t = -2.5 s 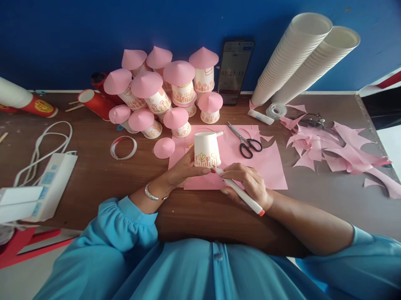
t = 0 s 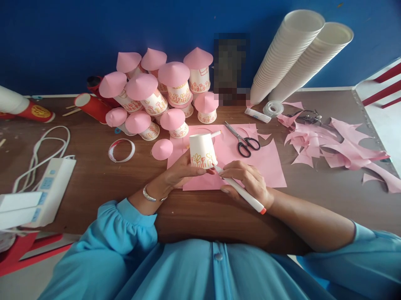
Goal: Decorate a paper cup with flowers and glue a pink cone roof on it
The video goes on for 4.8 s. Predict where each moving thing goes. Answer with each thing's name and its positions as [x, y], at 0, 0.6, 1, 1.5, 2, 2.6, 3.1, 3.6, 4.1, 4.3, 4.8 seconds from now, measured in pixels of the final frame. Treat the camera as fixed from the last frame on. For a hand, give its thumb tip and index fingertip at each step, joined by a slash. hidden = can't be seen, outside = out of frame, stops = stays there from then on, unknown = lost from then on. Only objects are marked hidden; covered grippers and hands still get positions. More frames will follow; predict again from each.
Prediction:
white marker with red end: [240, 190] [239, 192] [239, 190] [238, 182] [236, 166] [239, 163] [244, 160] [242, 161] [247, 171] [242, 183] [228, 173]
left hand: [208, 172]/[211, 151] [210, 173]/[212, 152] [214, 177]/[215, 148] [216, 178]/[214, 157] [215, 181]/[217, 144] [213, 178]/[214, 144] [211, 177]/[211, 144] [202, 166]/[205, 143] [209, 167]/[203, 138] [214, 168]/[203, 141] [215, 166]/[202, 142]
right hand: [222, 187]/[220, 177] [222, 188]/[220, 179] [221, 187]/[219, 176] [226, 182]/[219, 168] [220, 171]/[224, 149] [223, 167]/[225, 147] [234, 164]/[230, 144] [231, 162]/[230, 148] [230, 168]/[228, 159] [224, 181]/[218, 172] [217, 175]/[210, 161]

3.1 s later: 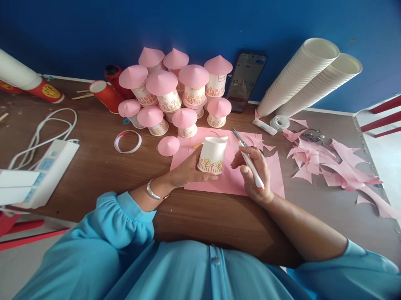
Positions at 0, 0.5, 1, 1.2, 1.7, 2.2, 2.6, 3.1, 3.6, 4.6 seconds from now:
white paper cup with drawn flowers: [212, 156] [208, 148] [207, 149] [209, 151] [208, 149] [208, 150] [209, 149] [208, 150] [212, 153] [210, 153]
white marker with red end: [252, 167] [249, 168] [254, 178] [253, 188] [237, 176] [249, 168] [251, 168] [252, 167] [242, 179] [244, 160]
left hand: [217, 179]/[219, 147] [210, 167]/[214, 146] [217, 169]/[212, 141] [220, 171]/[212, 144] [222, 169]/[210, 144] [219, 169]/[213, 145] [216, 166]/[217, 143] [220, 170]/[211, 146] [224, 174]/[217, 148] [222, 172]/[214, 146]
right hand: [241, 169]/[239, 149] [239, 167]/[238, 153] [238, 172]/[237, 164] [234, 184]/[230, 175] [225, 177]/[220, 163] [234, 164]/[233, 158] [234, 166]/[232, 158] [234, 163]/[235, 158] [225, 166]/[225, 164] [232, 162]/[229, 147]

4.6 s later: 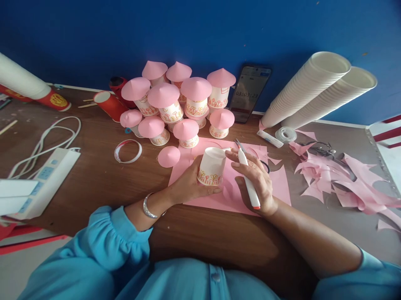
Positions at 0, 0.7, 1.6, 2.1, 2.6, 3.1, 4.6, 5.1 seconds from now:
white marker with red end: [249, 179] [257, 184] [244, 194] [237, 199] [234, 196] [234, 197] [240, 190] [242, 189]
right hand: [235, 179]/[231, 165] [244, 184]/[236, 165] [232, 191]/[226, 181] [225, 194]/[222, 182] [221, 189]/[218, 179] [220, 189]/[217, 178] [228, 181]/[226, 174] [229, 179]/[227, 171]

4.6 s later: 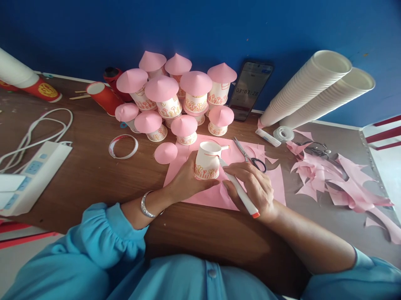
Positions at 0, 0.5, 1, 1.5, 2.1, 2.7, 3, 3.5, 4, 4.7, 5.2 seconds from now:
white marker with red end: [239, 188] [240, 187] [241, 185] [238, 189] [240, 194] [226, 197] stops
right hand: [226, 179]/[224, 172] [227, 177]/[226, 169] [229, 177]/[226, 169] [225, 180]/[223, 173] [225, 186]/[223, 177] [216, 190]/[212, 178] [215, 189]/[212, 176] [213, 190]/[212, 176] [213, 190]/[210, 179] stops

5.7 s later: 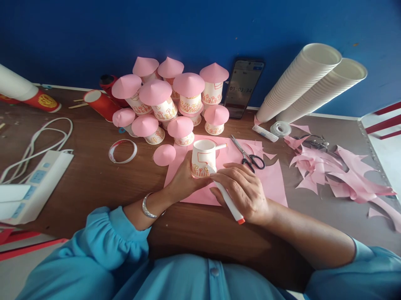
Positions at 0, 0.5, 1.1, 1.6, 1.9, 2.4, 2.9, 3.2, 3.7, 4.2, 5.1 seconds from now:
white marker with red end: [226, 195] [227, 192] [230, 189] [230, 187] [228, 201] [222, 196] [223, 195] [225, 193] [227, 189] [229, 187] [231, 184]
right hand: [214, 188]/[210, 177] [217, 184]/[213, 175] [218, 183]/[214, 171] [220, 182]/[215, 171] [216, 192]/[211, 185] [214, 190]/[209, 182] [213, 188]/[209, 181] [216, 186]/[211, 180] [218, 184]/[215, 175] [219, 183]/[215, 173] [222, 177]/[219, 172]

